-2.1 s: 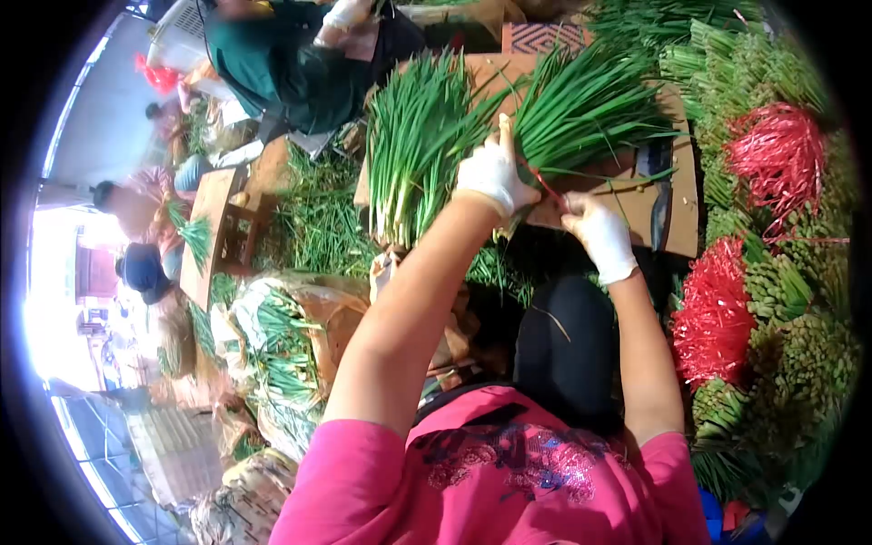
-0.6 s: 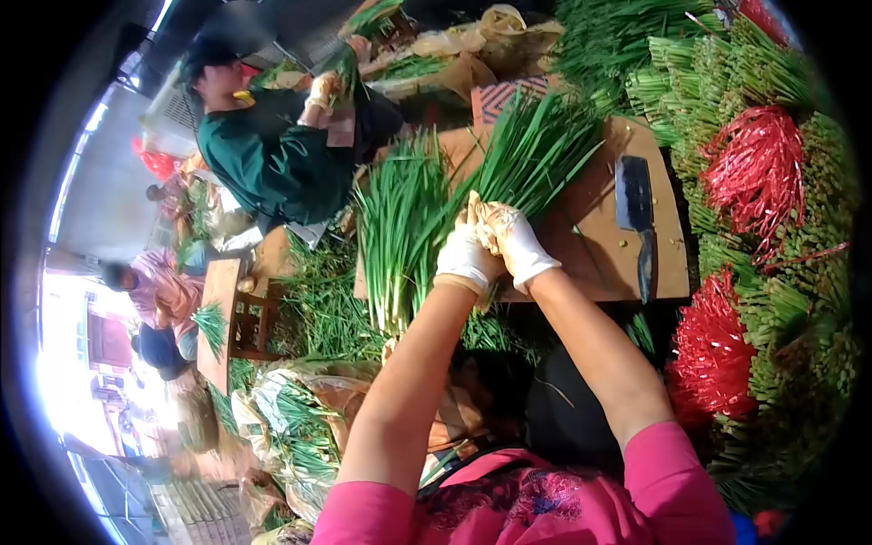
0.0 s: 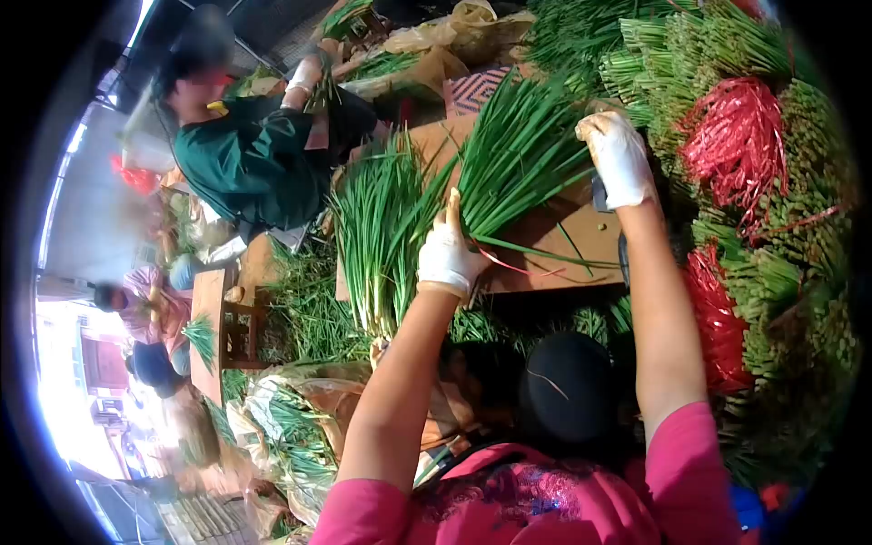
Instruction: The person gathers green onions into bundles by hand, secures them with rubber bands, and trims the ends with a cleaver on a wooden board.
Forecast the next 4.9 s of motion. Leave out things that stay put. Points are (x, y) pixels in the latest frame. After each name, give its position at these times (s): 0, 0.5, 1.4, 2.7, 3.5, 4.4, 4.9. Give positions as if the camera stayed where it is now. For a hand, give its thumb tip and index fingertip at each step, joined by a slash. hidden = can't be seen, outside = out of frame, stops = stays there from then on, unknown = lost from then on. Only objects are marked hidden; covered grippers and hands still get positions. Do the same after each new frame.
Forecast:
large tied bundle of green onions: (507, 170) (509, 159) (498, 164) (505, 189) (389, 240) (354, 265) (374, 251)
red plastic tie: (501, 262) (501, 262) (501, 262) (524, 267) (469, 310) (444, 330) (463, 359)
left hand: (487, 257)/(452, 191) (488, 255)/(450, 189) (484, 255)/(448, 190) (495, 276)/(515, 259) (381, 269)/(398, 252) (347, 307)/(363, 282) (370, 309)/(390, 288)
right hand: (575, 132)/(581, 130) (642, 13)/(638, 12) (574, 39)/(568, 55) (543, 194)/(539, 193) outside (491, 200)/(496, 180) (375, 31)/(362, 55)

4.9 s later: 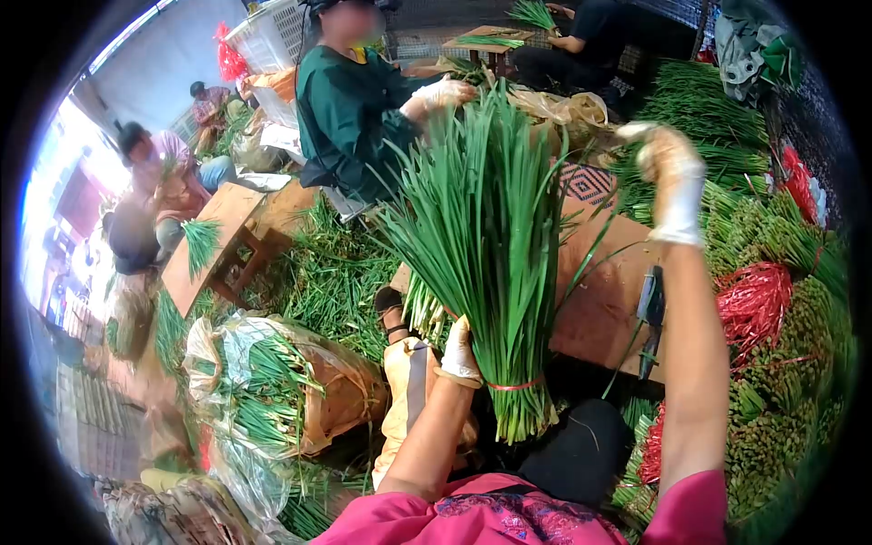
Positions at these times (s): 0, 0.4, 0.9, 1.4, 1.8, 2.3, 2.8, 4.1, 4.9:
large tied bundle of green onions: (497, 266) (486, 271) (403, 297) (492, 255) (489, 274) (480, 295) (493, 303) (513, 294) (508, 285)
dark cleaver: (651, 311) (651, 311) (651, 311) (651, 311) (651, 311) (651, 311) (651, 311) (673, 292) (638, 315)
red plastic tie: (515, 386) (513, 383) (446, 329) (556, 372) (568, 354) (581, 332) (593, 312) (559, 350) (553, 363)
left hand: (471, 310)/(488, 301) (463, 311)/(484, 300) (393, 298)/(420, 277) (463, 292)/(477, 282) (297, 255)/(305, 242) (374, 268)/(370, 261) (179, 255)/(183, 243) (591, 330)/(606, 275) (602, 322)/(604, 292)
right hand: (642, 140)/(623, 144) (564, 276)/(565, 285) (625, 301)/(633, 295) (527, 288)/(529, 274) (535, 291)/(517, 247) (529, 310)/(508, 264) (523, 310)/(522, 251) (661, 322)/(662, 314) (632, 364)/(633, 367)

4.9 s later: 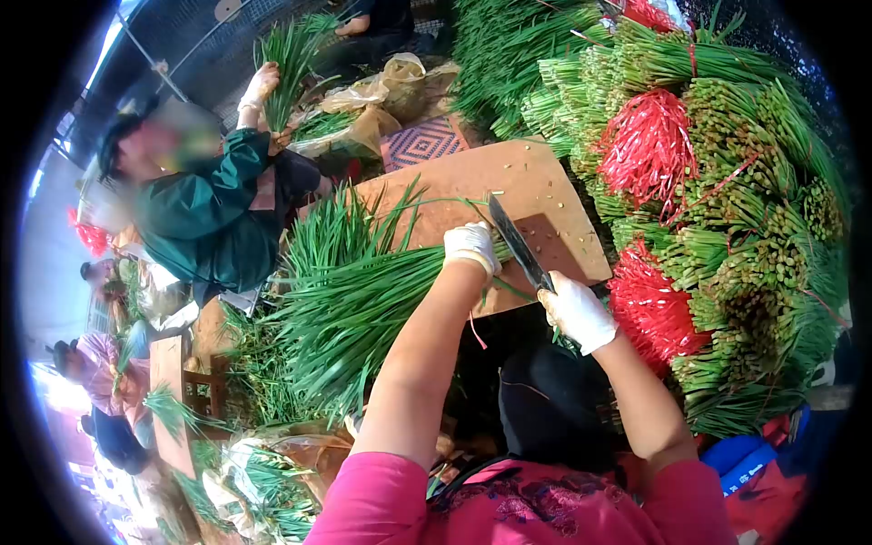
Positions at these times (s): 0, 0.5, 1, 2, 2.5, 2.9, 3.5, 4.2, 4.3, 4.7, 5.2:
large tied bundle of green onions: (381, 293) (376, 301) (385, 312) (384, 321) (392, 317) (389, 315) (384, 312) (378, 318) (382, 322) (399, 312) (215, 410)
dark cleaver: (515, 243) (512, 234) (528, 229) (549, 248) (528, 234) (519, 248) (503, 245) (529, 223) stops
red plastic tie: (476, 331) (475, 329) (479, 334) (479, 336) (476, 331) (473, 327) (469, 328) (475, 325) (476, 328) (407, 345) (183, 380)
left hand: (494, 267)/(478, 237) (501, 275)/(473, 217) (471, 309)/(453, 241) (486, 306)/(462, 252) (484, 304)/(456, 244) (500, 286)/(467, 249) (493, 280)/(471, 256) (475, 301)/(441, 237) (478, 309)/(446, 244) (436, 321)/(370, 243) (152, 432)/(124, 345)
right hand: (541, 293)/(546, 294) (532, 271)/(530, 266) (533, 248)/(523, 229) (609, 263)/(602, 246) (555, 260)/(555, 250) (552, 287)/(561, 279) (528, 275)/(530, 275) (535, 255)/(538, 246) (512, 290)/(512, 296) (445, 336)/(457, 274) (537, 297)/(546, 216)

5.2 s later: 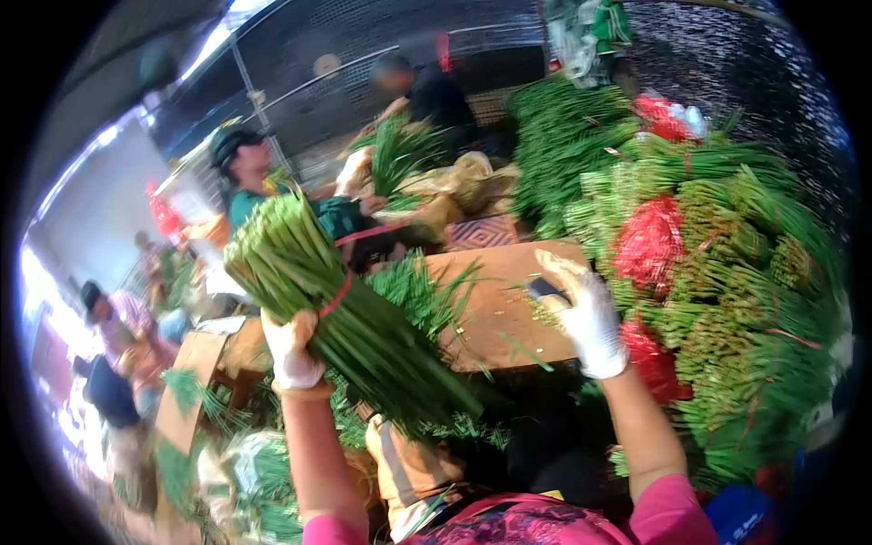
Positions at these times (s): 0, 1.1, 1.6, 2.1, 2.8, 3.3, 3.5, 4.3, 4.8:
large tied bundle of green onions: (347, 320) hidden (741, 161) hidden hidden hidden hidden hidden hidden
loose bunch of green onions: (416, 293) (416, 293) (416, 293) (416, 293) (416, 293) (394, 321) (393, 321) (390, 314) (398, 315)
dark cleaver: (548, 290) (548, 290) (548, 290) (548, 290) (548, 290) (548, 290) (548, 290) (567, 309) (551, 289)
left hand: (302, 311)/(289, 267) (484, 412)/(489, 401) (443, 443)/(445, 430) (353, 491)/(353, 477) (344, 388)/(343, 377) (417, 334)/(402, 310) (419, 345)/(400, 311) (423, 344)/(404, 305) (415, 348)/(380, 319)

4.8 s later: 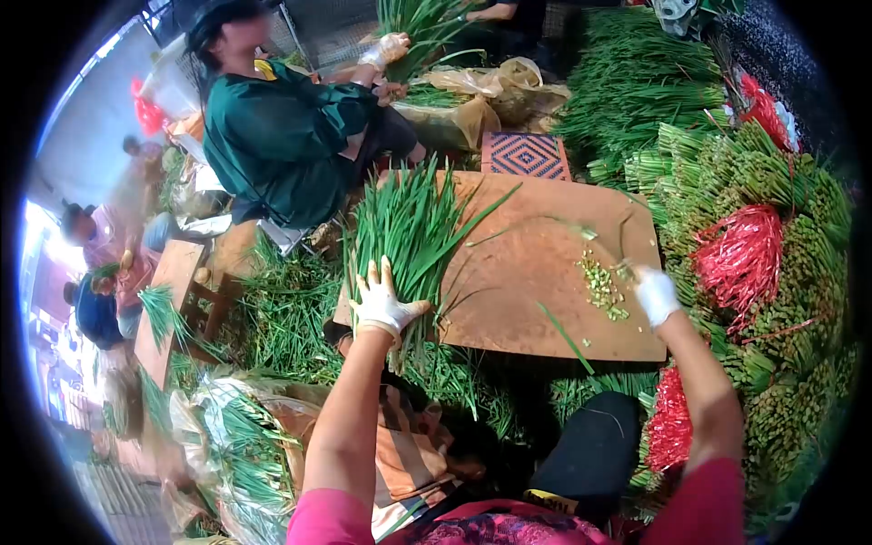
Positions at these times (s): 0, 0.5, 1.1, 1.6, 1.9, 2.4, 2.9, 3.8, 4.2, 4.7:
loose bunch of green onions: (406, 245) (402, 247) (408, 254) (457, 263) (495, 272) (522, 177) (479, 211) (323, 488) (290, 508) (296, 490)
dark cleaver: (609, 256) (598, 245) (618, 263) (627, 278) stops
left hand: (425, 307)/(381, 257) (425, 307)/(383, 258) (407, 289)/(372, 244) (455, 294)/(426, 270) (461, 270)/(440, 259) (534, 258)/(509, 175) (530, 324)/(509, 212) (264, 519)/(251, 451) (237, 538)/(217, 490) (252, 525)/(220, 469)
right hand: (633, 274)/(628, 266) (620, 283)/(610, 259) (619, 314)/(623, 284) (460, 270)/(453, 274) (504, 250)/(499, 250) (497, 208)/(509, 171) (495, 210)/(463, 190) (475, 500)/(464, 474) (709, 433)/(692, 448) outside

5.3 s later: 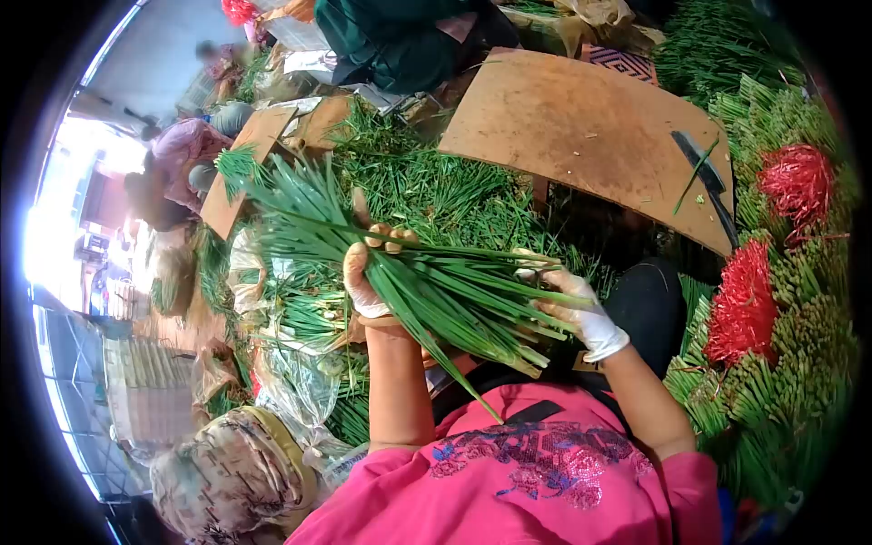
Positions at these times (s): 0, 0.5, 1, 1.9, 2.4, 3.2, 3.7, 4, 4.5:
loose bunch of green onions: (416, 272) (379, 266) (589, 99) (571, 113) stops
clear plastic bag of green onions: (293, 293) (293, 293) (293, 293) (325, 278) (291, 281) (284, 287) stops
handful of untrimmed green onions: hidden hidden hidden hidden hidden (284, 251) (284, 256) (279, 241) (278, 339)
left hand: (359, 252)/(360, 195) (308, 229)/(313, 188) (585, 54)/(590, 66) (275, 270)/(267, 272) (228, 197)/(232, 196) (299, 291)/(313, 283) (311, 292)/(323, 280) (293, 295)/(300, 279) (318, 352)/(335, 329)
right hand: (536, 295)/(521, 279) (618, 255)/(623, 219) (600, 148)/(620, 93) (336, 204)/(327, 199) (267, 247)/(259, 249) (332, 262)/(307, 219) (335, 253)/(308, 218) (313, 243)/(314, 231) (335, 374)/(309, 325)

